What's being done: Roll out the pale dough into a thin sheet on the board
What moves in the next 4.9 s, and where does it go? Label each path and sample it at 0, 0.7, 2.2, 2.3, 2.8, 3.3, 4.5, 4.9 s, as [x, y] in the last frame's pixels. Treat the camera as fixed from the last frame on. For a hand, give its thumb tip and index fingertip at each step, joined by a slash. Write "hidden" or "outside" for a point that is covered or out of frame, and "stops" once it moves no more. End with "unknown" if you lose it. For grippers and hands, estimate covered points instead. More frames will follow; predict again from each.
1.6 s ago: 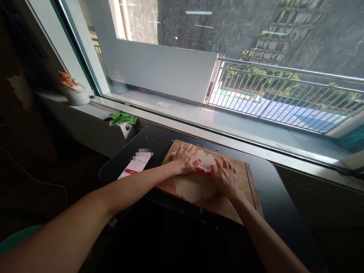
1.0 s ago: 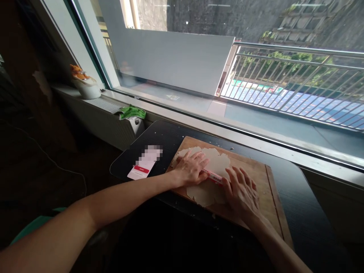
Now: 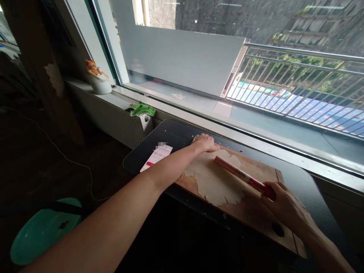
wooden rolling pin with red label: [248, 179] [247, 179] [266, 185] [264, 184] [243, 171] [235, 170] [233, 167] [231, 160]
pale dough sheet: [215, 177] [217, 177] [213, 161] [214, 164] [217, 175] [216, 174] [214, 179] [214, 179]
left hand: [219, 148]/[210, 143] [222, 153]/[214, 147] [208, 147]/[208, 146] [206, 151]/[206, 150] [203, 155]/[199, 152] [199, 150]/[201, 151] [227, 155]/[223, 150] [225, 144]/[221, 144]
right hand: [261, 192]/[259, 186] [259, 194]/[255, 185] [276, 200]/[275, 193] [274, 198]/[273, 192] [256, 184]/[253, 177] [253, 183]/[247, 180] [241, 161]/[241, 156] [242, 150]/[240, 150]

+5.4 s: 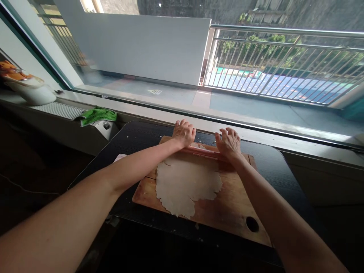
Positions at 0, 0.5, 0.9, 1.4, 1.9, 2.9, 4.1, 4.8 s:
wooden rolling pin with red label: [206, 152] [207, 152] [208, 157] [210, 154] [208, 153] [209, 148] [209, 146] [205, 170]
left hand: [196, 131]/[194, 133] [197, 138]/[195, 136] [198, 161]/[204, 147] [203, 153]/[205, 142] [202, 142]/[201, 140] [203, 136]/[202, 132] [201, 128]/[198, 126] [178, 173]/[187, 161]
right hand: [216, 135]/[217, 132] [215, 137]/[215, 136] [211, 151]/[212, 144] [214, 152]/[216, 146] [214, 147]/[215, 147] [214, 140]/[214, 138] [216, 133]/[219, 131] [222, 182]/[215, 165]

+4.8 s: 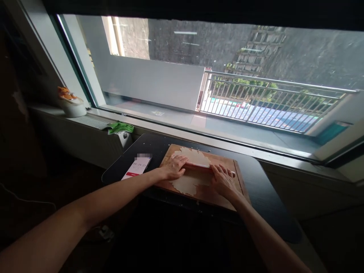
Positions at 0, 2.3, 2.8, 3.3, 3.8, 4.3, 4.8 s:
wooden rolling pin with red label: [202, 168] [224, 169] [223, 169] [214, 166] [211, 164] [199, 163] [197, 159]
left hand: [183, 168]/[189, 161] [190, 158]/[188, 156] [180, 155]/[178, 153] [169, 154]/[169, 150] [193, 185]/[197, 180] [189, 151]/[188, 153] [190, 145]/[187, 144]
right hand: [214, 176]/[209, 165] [224, 175]/[226, 172] [230, 175]/[227, 174] [218, 172]/[218, 172] [215, 170]/[213, 168] [205, 162]/[203, 162] [203, 150]/[204, 149]

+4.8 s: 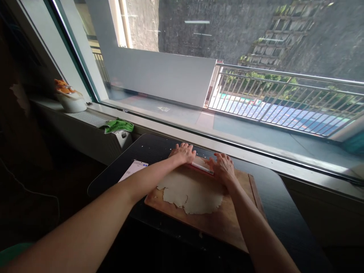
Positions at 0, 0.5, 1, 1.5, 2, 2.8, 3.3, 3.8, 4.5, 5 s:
wooden rolling pin with red label: [204, 168] [204, 169] [204, 173] [199, 172] [199, 171] [195, 178] [199, 175] [200, 174] [203, 167] [202, 165]
left hand: [195, 151]/[192, 150] [197, 153]/[195, 147] [196, 155]/[194, 149] [188, 158]/[189, 153] [184, 159]/[187, 154] [183, 169]/[186, 161] [192, 157]/[189, 151] [193, 156]/[190, 152] [194, 149]/[189, 147] [182, 147]/[186, 145]
right hand: [211, 159]/[213, 156] [210, 161]/[209, 160] [206, 165]/[205, 163] [200, 163]/[200, 160] [205, 163]/[204, 156] [204, 172]/[202, 168] [206, 165]/[205, 162] [207, 163]/[206, 159] [209, 156]/[211, 155] [210, 156]/[213, 154]

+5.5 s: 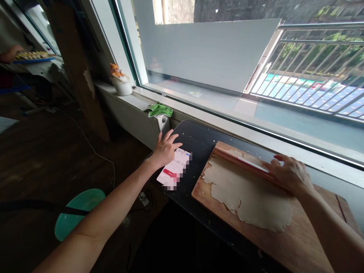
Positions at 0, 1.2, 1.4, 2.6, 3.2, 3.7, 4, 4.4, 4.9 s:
left hand: [173, 146]/[182, 145] [169, 149]/[180, 147] [170, 149]/[181, 148] [153, 169]/[168, 170] [156, 168]/[169, 170] [170, 136]/[178, 133] [214, 134]/[219, 134] [248, 151]/[242, 147] [246, 150]/[241, 148]
right hand: [273, 157]/[273, 157] [271, 159]/[272, 159] [272, 158]/[272, 159] [272, 160]/[271, 160] [272, 160]/[271, 161] [274, 161]/[270, 161] [274, 161]/[270, 161] [271, 159]/[268, 156] [260, 166]/[258, 160]

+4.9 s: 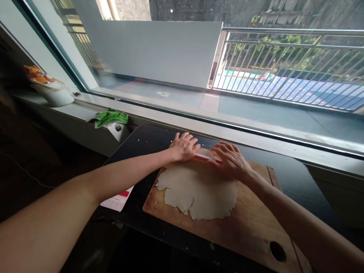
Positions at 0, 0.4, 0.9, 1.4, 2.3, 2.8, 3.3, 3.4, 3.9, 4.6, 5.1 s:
wooden rolling pin with red label: [208, 159] [207, 164] [206, 160] [207, 157] [208, 156] stops
left hand: [198, 144]/[196, 143] [197, 153]/[197, 149] [199, 151]/[194, 151] [197, 143]/[192, 145] [196, 144]/[192, 145] [196, 141]/[192, 143] [197, 136]/[191, 140] [197, 135]/[191, 141] [196, 141]/[191, 145] [197, 145]/[192, 146] [197, 141]/[193, 144]
right hand: [210, 157]/[210, 152] [212, 159]/[211, 156] [210, 158]/[213, 157] [211, 146]/[214, 155] [207, 149]/[211, 154] [208, 145]/[211, 152] [210, 139]/[211, 149] [210, 140]/[211, 149] [210, 145]/[211, 152] [207, 151]/[210, 155] [209, 145]/[210, 152]

